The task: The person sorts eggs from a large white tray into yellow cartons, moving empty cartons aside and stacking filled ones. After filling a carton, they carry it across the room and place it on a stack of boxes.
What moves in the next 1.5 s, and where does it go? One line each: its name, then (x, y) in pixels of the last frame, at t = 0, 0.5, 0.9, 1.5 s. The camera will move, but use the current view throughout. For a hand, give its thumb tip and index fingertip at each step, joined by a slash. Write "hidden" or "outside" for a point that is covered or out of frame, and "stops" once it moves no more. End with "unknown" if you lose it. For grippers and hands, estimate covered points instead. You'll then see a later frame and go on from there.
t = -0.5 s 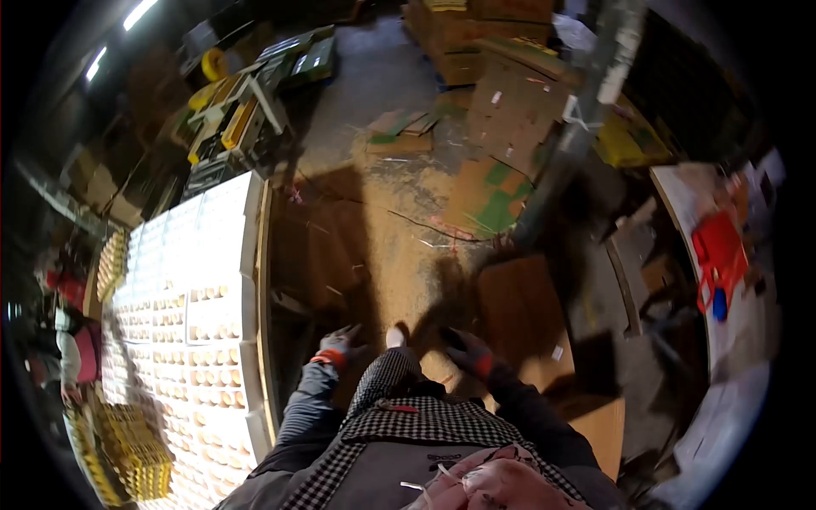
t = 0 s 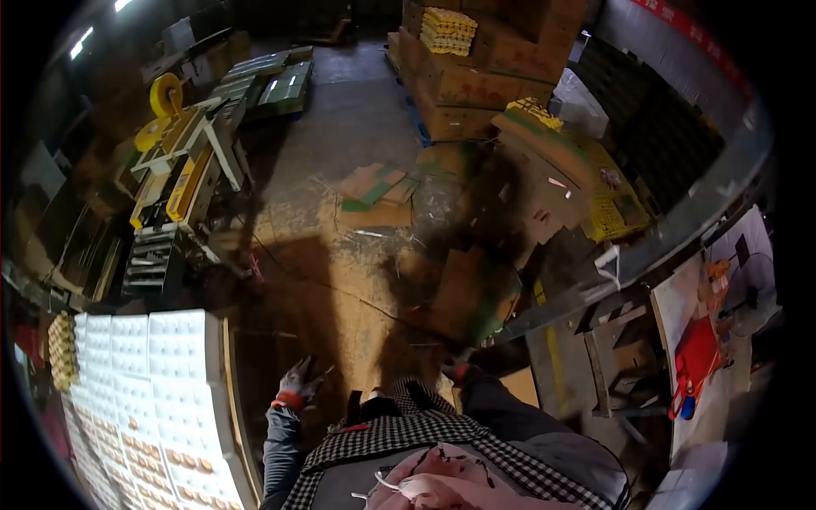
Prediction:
left hand: (324, 380)/(309, 357) (301, 89)/(297, 80) (274, 96)/(271, 94) (373, 28)/(380, 35)
right hand: (439, 367)/(441, 361) (436, 218)/(438, 218) (397, 87)/(401, 85) (401, 69)/(405, 71)

